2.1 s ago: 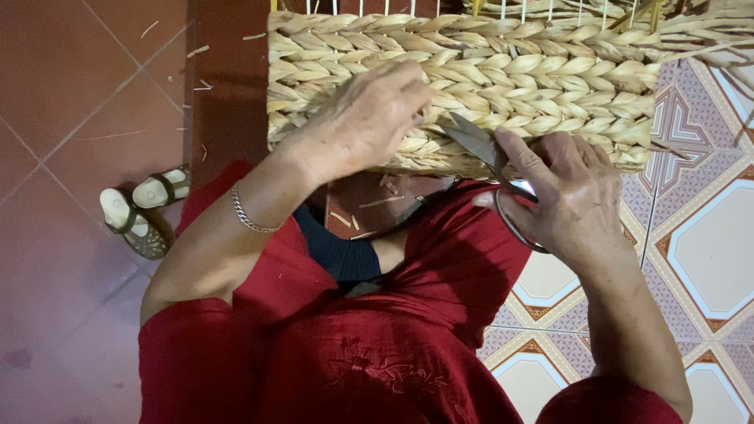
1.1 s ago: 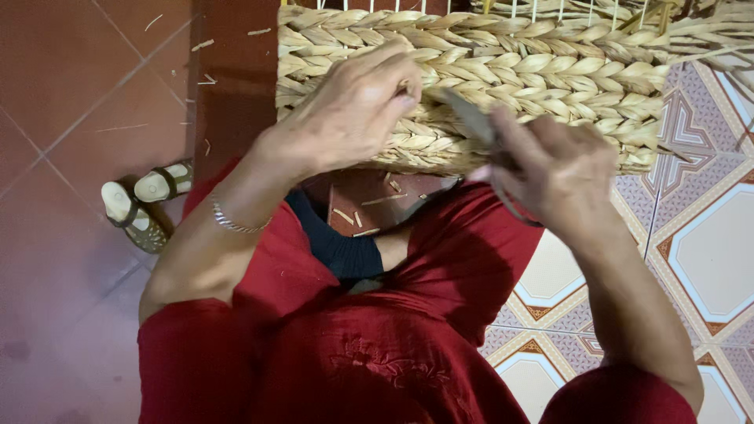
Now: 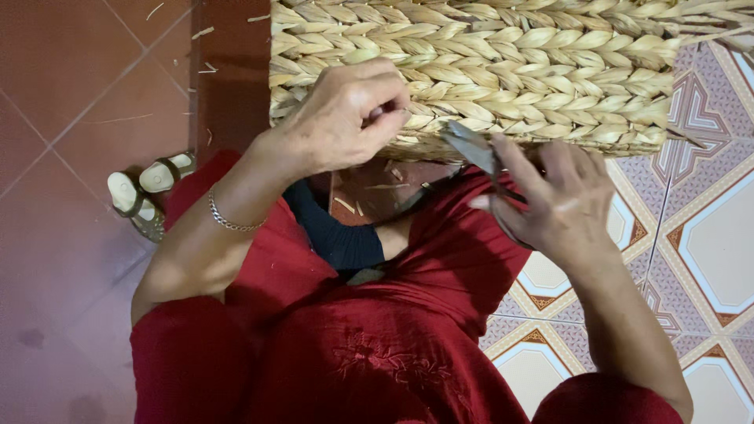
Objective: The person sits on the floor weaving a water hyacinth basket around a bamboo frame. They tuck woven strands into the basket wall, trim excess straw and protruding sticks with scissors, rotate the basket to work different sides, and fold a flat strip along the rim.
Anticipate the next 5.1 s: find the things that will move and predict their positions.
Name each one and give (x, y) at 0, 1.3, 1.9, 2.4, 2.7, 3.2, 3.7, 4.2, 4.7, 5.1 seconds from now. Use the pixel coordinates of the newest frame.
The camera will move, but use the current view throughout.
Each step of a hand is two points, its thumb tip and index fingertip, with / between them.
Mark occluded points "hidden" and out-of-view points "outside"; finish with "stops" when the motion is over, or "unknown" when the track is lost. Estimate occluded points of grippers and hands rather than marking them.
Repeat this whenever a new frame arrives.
woven water hyacinth basket with yellow frame: (471, 68) (473, 56) (467, 63) (466, 59) (469, 62) (465, 66) (465, 75) (443, 143) (440, 151) (450, 143)
black metal scissors: (492, 172) (501, 136) (585, 87) (553, 62) (553, 69) (707, 79) (684, 115) (648, 206) (619, 231) (635, 248)
left hand: (399, 112)/(394, 113) (380, 139)/(384, 147) (446, 24)/(457, 23) (475, 13)/(477, 6) outside/(470, 1) outside (276, 37)/(281, 16) (257, 128)/(251, 80) (253, 139)/(249, 108) (261, 146)/(227, 112)
right hand: (486, 196)/(501, 141) (486, 169)/(504, 103) (564, 128)/(586, 58) (527, 105)/(540, 34) (522, 108)/(543, 42) (678, 91)/(702, 58) (657, 129)/(668, 111) (611, 204)/(644, 180) (590, 214)/(617, 193) (596, 223)/(649, 211)

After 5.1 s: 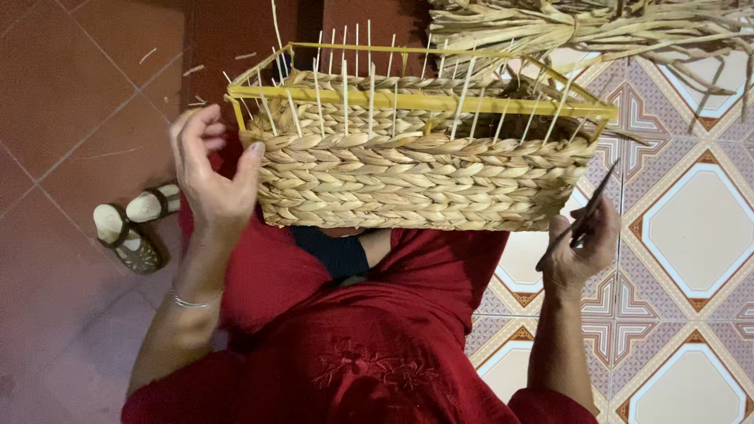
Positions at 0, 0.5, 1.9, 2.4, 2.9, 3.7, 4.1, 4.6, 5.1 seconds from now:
woven water hyacinth basket with yellow frame: (418, 141) (423, 141) (408, 149) (407, 144) (401, 150) (439, 104) (443, 93) (400, 120) (415, 117)
black metal scissors: (581, 218) (537, 222) (528, 265) stops
left hand: (256, 149)/(227, 121) (445, 114)/(438, 108) (429, 133)/(418, 141) (418, 134)/(430, 135) (410, 144)/(410, 156) (265, 53)/(266, 102) (287, 45)/(286, 100) (392, 110)/(397, 128) (397, 98)/(396, 64)
right hand: (552, 208)/(594, 192) (508, 219)/(551, 189) (536, 119)/(534, 115) (564, 136)/(595, 108) (551, 201)/(529, 194) (450, 217)/(491, 171) (487, 204)/(525, 161) (566, 169)/(566, 145) (494, 176)/(497, 173)

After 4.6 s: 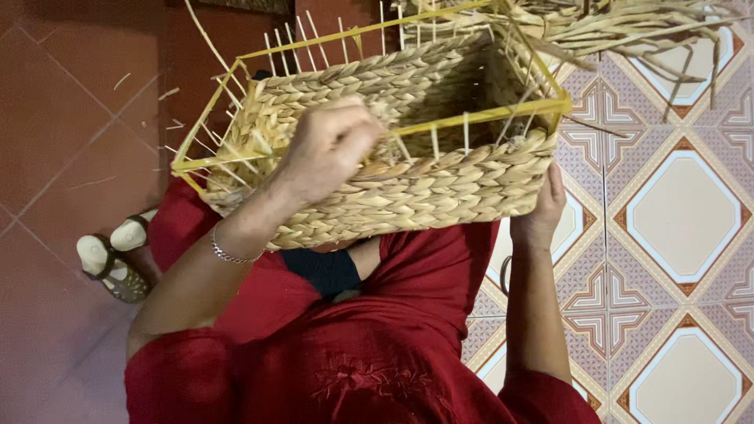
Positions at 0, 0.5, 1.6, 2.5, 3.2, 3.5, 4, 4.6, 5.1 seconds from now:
woven water hyacinth basket with yellow frame: (377, 135) (388, 135) (382, 131) (386, 124) (315, 132) (205, 150) (211, 168) (252, 137) (258, 115)
left hand: (367, 129)/(373, 145) (369, 120)/(364, 89) (308, 147)/(317, 151) (289, 145)/(289, 137) (175, 117)/(179, 149) (181, 115)/(177, 167) (354, 20)/(324, 76) (139, 164)/(66, 118) (142, 157)/(75, 119)
right hand: (544, 169)/(542, 145) (471, 187)/(472, 186) (390, 145)/(389, 144) (399, 128)/(415, 132) outside/(413, 14) outside (333, 170)/(348, 120) (379, 78)/(374, 52) (400, 62)/(394, 34)

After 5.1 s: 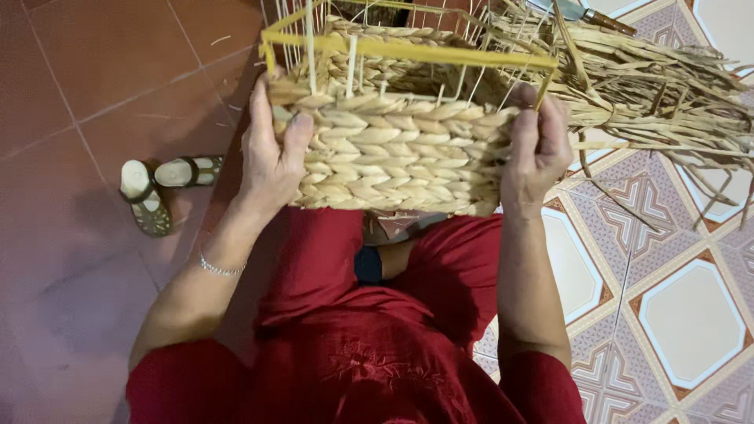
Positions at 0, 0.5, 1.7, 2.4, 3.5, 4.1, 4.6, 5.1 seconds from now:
woven water hyacinth basket with yellow frame: (403, 115) (405, 121) (392, 121) (374, 124) (383, 110) (386, 112) (379, 130) (391, 138)
bundle of dried water hyacinth stalks: (624, 100) (624, 100) (624, 100) (624, 100) (643, 110) (613, 139) (635, 125) (657, 226)
single long flat hyacinth strip: hidden hidden (597, 154) (640, 176) (676, 182) stops
left hand: (306, 115)/(270, 71) (298, 99)/(291, 103) (279, 148)/(258, 108) (265, 147)/(251, 112) (263, 125)/(259, 119) (273, 148)/(250, 110) (271, 201)/(264, 170) (270, 228)/(276, 192)
right hand: (525, 113)/(528, 91) (528, 124)/(520, 109) (520, 150)/(531, 142) (532, 160)/(529, 162) (493, 125)/(496, 122) (561, 149)/(585, 118) (588, 124)/(609, 105) (643, 218)/(619, 220)

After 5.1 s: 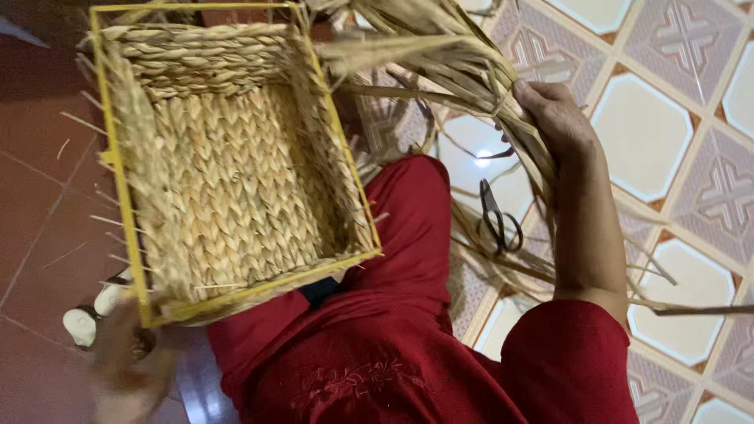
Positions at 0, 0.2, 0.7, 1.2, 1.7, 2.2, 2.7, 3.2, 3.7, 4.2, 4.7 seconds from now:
woven water hyacinth basket with yellow frame: (230, 165) (233, 179) (233, 179) (233, 179) (233, 179) (233, 179) (233, 179) (233, 179) (237, 198) (249, 183) (268, 179)
bundle of dried water hyacinth stalks: (507, 100) (506, 151) (467, 218) (446, 224) (452, 225) (464, 234) (579, 158) (579, 133) (532, 142) stops
single long flat hyacinth strip: (507, 40) (507, 40) (507, 40) (507, 40) (507, 40) (507, 40) (507, 40) (507, 40) (553, 268) (567, 274) (571, 259)
left hand: (173, 326)/(151, 293) (138, 329)/(114, 302) (425, 219)/(423, 202) (415, 220)/(414, 213) (417, 231)/(420, 229) (420, 254)/(426, 239) (391, 196)/(397, 189) (336, 248)/(338, 234) (320, 329)/(303, 290) (281, 261)/(277, 263) (334, 258)/(327, 245)
right hand: (513, 84)/(498, 97) (517, 130)/(496, 147) (461, 218)/(444, 175) (441, 220)/(425, 188) (471, 184)/(435, 187) (453, 237)/(436, 194) (561, 162)/(562, 141) (579, 122)/(574, 103) (457, 219)/(460, 215) (495, 194)/(486, 194) (474, 205)/(476, 199)

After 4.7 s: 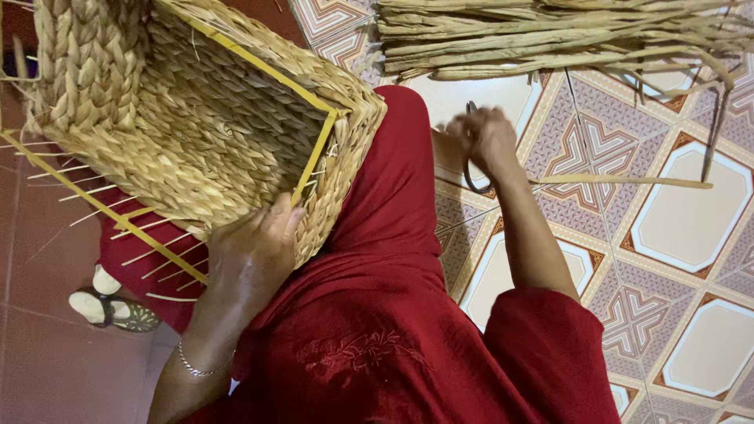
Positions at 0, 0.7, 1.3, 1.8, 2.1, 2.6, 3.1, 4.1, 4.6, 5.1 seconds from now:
woven water hyacinth basket with yellow frame: (200, 130) (213, 135) (237, 99) (161, 109) (80, 180) (124, 163) (131, 198) (127, 194) (117, 196) (85, 216)
single long flat hyacinth strip: (560, 179) (478, 172) (466, 269) (379, 364) outside (136, 408) outside outside outside outside
left hand: (294, 211)/(286, 198) (280, 185)/(255, 139) (291, 242)/(231, 225) (170, 243)/(60, 248) (67, 312)/outside (113, 285)/(23, 293) (98, 303)/(50, 316) (88, 253)/(76, 258) (108, 265)/(94, 274) (143, 315)/(129, 326)
right hand: (456, 123)/(458, 115) (467, 69)/(476, 58) (409, 66)/(408, 67) (302, 64)/(303, 67) (164, 100)/(175, 103) (218, 93)/(227, 91) (197, 102)/(190, 96) (70, 220)/(53, 203) (95, 173)/(104, 162) (102, 221)/(78, 218)

